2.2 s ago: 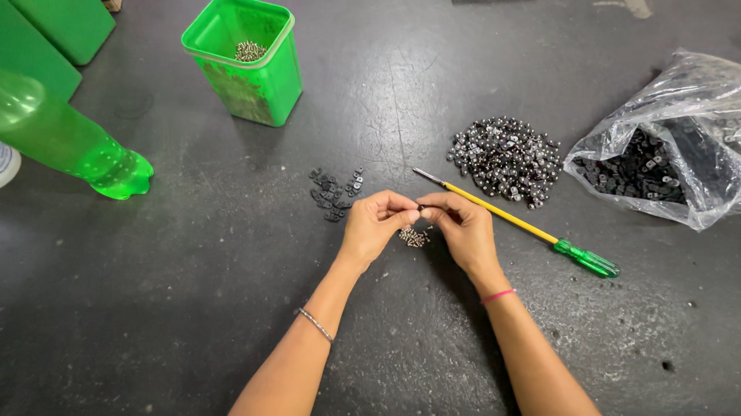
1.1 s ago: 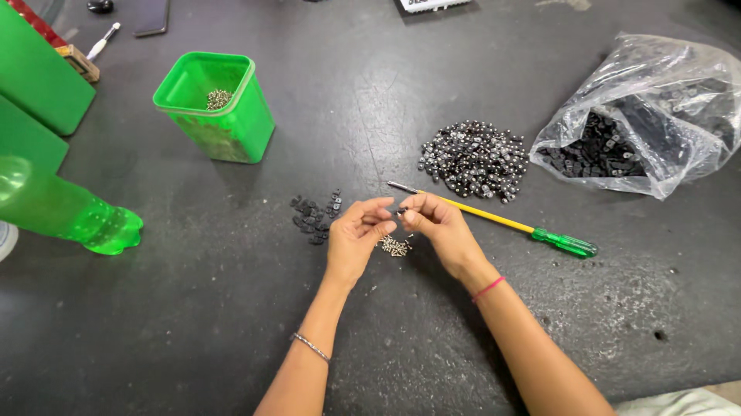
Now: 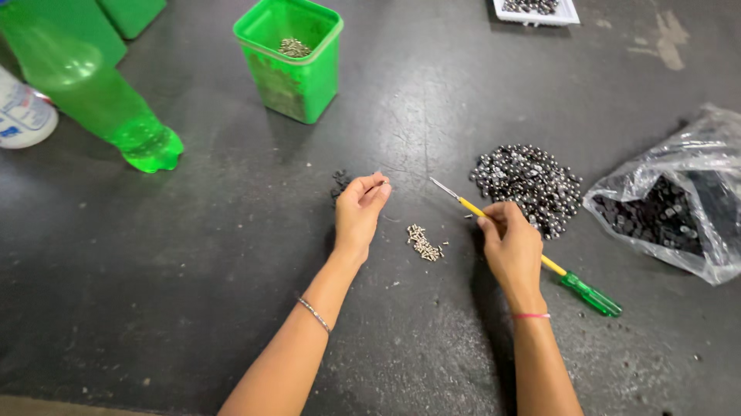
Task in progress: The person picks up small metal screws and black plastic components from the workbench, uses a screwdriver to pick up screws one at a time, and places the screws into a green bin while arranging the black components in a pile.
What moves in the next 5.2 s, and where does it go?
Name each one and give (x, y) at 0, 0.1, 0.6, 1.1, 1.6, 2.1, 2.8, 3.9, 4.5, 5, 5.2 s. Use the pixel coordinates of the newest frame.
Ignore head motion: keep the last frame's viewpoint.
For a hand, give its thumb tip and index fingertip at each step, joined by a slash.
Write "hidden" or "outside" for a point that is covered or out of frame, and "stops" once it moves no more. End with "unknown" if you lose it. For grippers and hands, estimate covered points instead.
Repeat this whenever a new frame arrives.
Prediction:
yellow screwdriver with green handle: (548, 262) (544, 263) (540, 255) (534, 249) (535, 242) (544, 238) (544, 235) (551, 230) stops
small black plastic component: (382, 181) (379, 181) (402, 184) (405, 185) (409, 186) (411, 187) (412, 188) (412, 189) (411, 188) (412, 185) (407, 179)
left hand: (385, 188)/(384, 180) (383, 186)/(383, 178) (396, 184)/(405, 178) (400, 184)/(407, 178) (407, 187)/(412, 181) (409, 190)/(414, 182) (410, 191)/(415, 182) (410, 193)/(415, 184) (411, 192)/(415, 183) (410, 188)/(413, 181) (403, 183)/(407, 174)
right hand: (483, 219)/(489, 214) (477, 221)/(481, 211) (464, 220)/(467, 210) (457, 216)/(462, 206) (464, 215)/(466, 209) (472, 214)/(475, 209) (471, 208)/(477, 202) stops

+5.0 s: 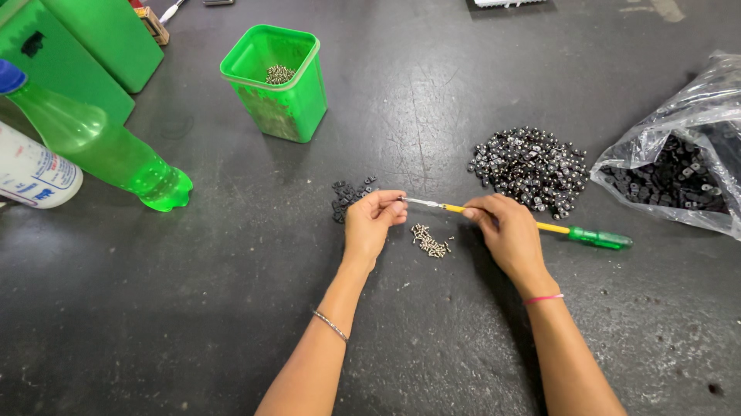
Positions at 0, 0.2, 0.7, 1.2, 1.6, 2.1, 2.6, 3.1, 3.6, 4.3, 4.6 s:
yellow screwdriver with green handle: (543, 226) (542, 228) (542, 226) (539, 232) (539, 230) (544, 231) (548, 227) (549, 228) (548, 229) (547, 231) (576, 242)
right hand: (468, 212)/(470, 208) (463, 215)/(468, 207) (462, 220)/(467, 210) (457, 227)/(474, 213) (462, 220)/(473, 210) (463, 224)/(473, 216) (467, 220)/(474, 217) (469, 213)/(476, 219) (469, 214)/(475, 219) (468, 214)/(471, 217) (487, 213)/(489, 207)

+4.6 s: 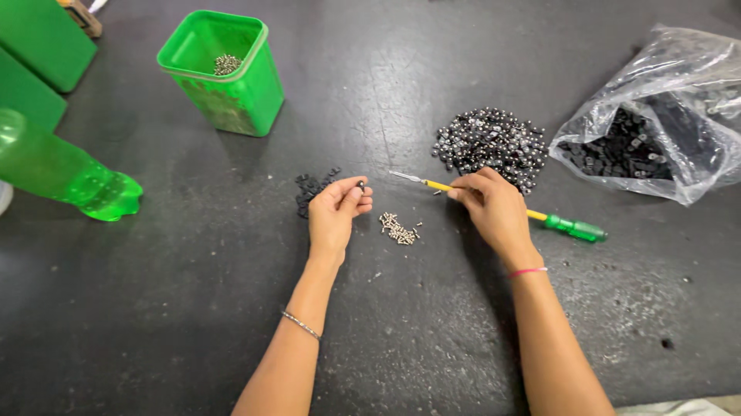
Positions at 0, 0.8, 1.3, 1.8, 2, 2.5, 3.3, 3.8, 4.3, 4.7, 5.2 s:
yellow screwdriver with green handle: (533, 214) (502, 229) (467, 232) stops
small black plastic component: (361, 186) (387, 199) (457, 170) hidden hidden hidden hidden hidden hidden hidden hidden
small black plastic component: hidden hidden hidden hidden hidden hidden (376, 193) (397, 202) (404, 203) stops
left hand: (358, 190)/(364, 180) (379, 202)/(383, 182) (369, 193)/(362, 170) (275, 171)/(272, 168) (289, 175)/(285, 172) (315, 197)/(306, 191) (374, 199)/(373, 191) (394, 206)/(391, 201) (397, 209)/(400, 200) (402, 212)/(402, 204) (404, 210)/(405, 202)
right hand: (454, 194)/(456, 188) (425, 202)/(422, 185) (467, 175)/(467, 166) (492, 166)/(491, 156) (466, 177)/(464, 167) (446, 190)/(443, 179) (422, 231)/(418, 221) (416, 210)/(420, 203) (410, 206)/(417, 201) (416, 206)/(417, 196) (415, 202)/(414, 198)

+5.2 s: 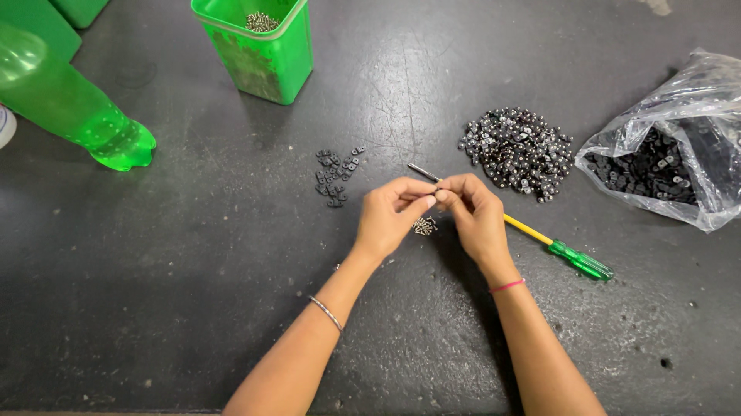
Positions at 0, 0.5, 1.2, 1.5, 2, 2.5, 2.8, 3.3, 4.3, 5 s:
yellow screwdriver with green handle: (524, 228) (524, 228) (524, 228) (524, 228) (524, 228) (524, 228) (524, 228) (524, 228) (543, 219) (537, 219)
small black plastic component: (435, 193) (411, 176) (412, 179) (417, 185) (431, 190) (430, 197) (428, 201) (427, 197) (378, 164) (384, 168)
left hand: (430, 199)/(432, 190) (406, 181)/(407, 174) (411, 185)/(418, 172) (417, 189)/(418, 180) (425, 198)/(423, 194) (425, 204)/(424, 200) (423, 207)/(421, 203) (424, 201)/(422, 198) (372, 164)/(379, 156) (381, 169)/(385, 162)
right hand: (441, 192)/(440, 188) (425, 212)/(424, 203) (437, 204)/(436, 197) (442, 197)/(439, 189) (441, 193)/(444, 186) (436, 199)/(435, 191) (436, 203)/(434, 196) (434, 200)/(432, 191) (445, 192)/(448, 183) (442, 195)/(449, 186)

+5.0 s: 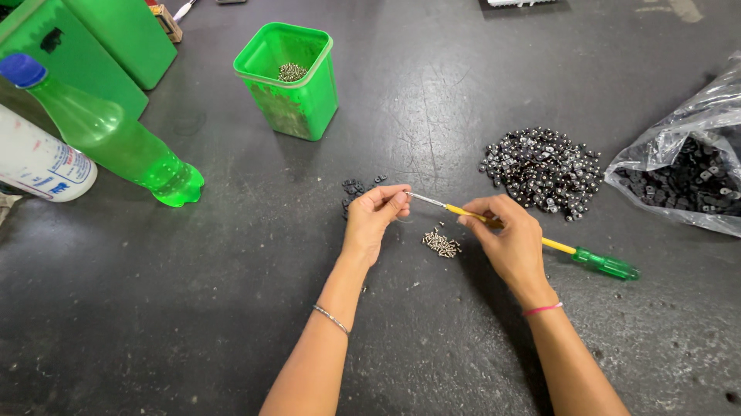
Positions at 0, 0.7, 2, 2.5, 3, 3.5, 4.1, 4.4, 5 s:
yellow screwdriver with green handle: (548, 243) (551, 237) (556, 233) (554, 232) (560, 229) (560, 232) (542, 256) stops
small black plastic component: (406, 194) (409, 197) (409, 198) (414, 196) (416, 197) (416, 196) (434, 209) (447, 233) hidden
left hand: (403, 195)/(408, 189) (408, 202)/(411, 191) (408, 201)/(411, 192) (411, 201)/(414, 191) (413, 201)/(417, 191) (413, 202)/(417, 192) (425, 209)/(426, 193) (441, 225)/(439, 200) (353, 175)/(354, 168)
right hand: (464, 218)/(471, 210) (473, 218)/(476, 211) (476, 219)/(486, 212) (480, 215)/(487, 209) (485, 212)/(490, 207) (486, 212)/(489, 210) (471, 212)/(471, 194) (453, 229)/(453, 226) (519, 197)/(535, 165)

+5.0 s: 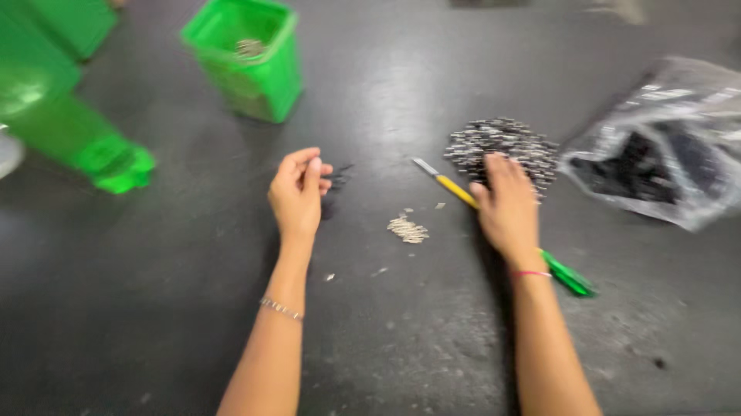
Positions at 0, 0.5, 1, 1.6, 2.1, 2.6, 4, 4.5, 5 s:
small black plastic component: hidden hidden hidden hidden (395, 196) (406, 198) (410, 200) (392, 181) (396, 183)
left hand: (315, 161)/(317, 153) (292, 168)/(288, 166) (315, 188)/(306, 188) (305, 188)/(299, 188) (388, 200)/(389, 185) (400, 202)/(400, 196) (407, 203)/(406, 196) (390, 186)/(394, 179) (390, 189)/(397, 181)
right hand: (478, 186)/(494, 155) (486, 178)/(498, 162) (462, 186)/(463, 173) (426, 211)/(421, 199) (408, 217)/(409, 205) (416, 204)/(419, 197) (417, 204)/(417, 195) (412, 218)/(401, 213) (407, 215)/(404, 210)

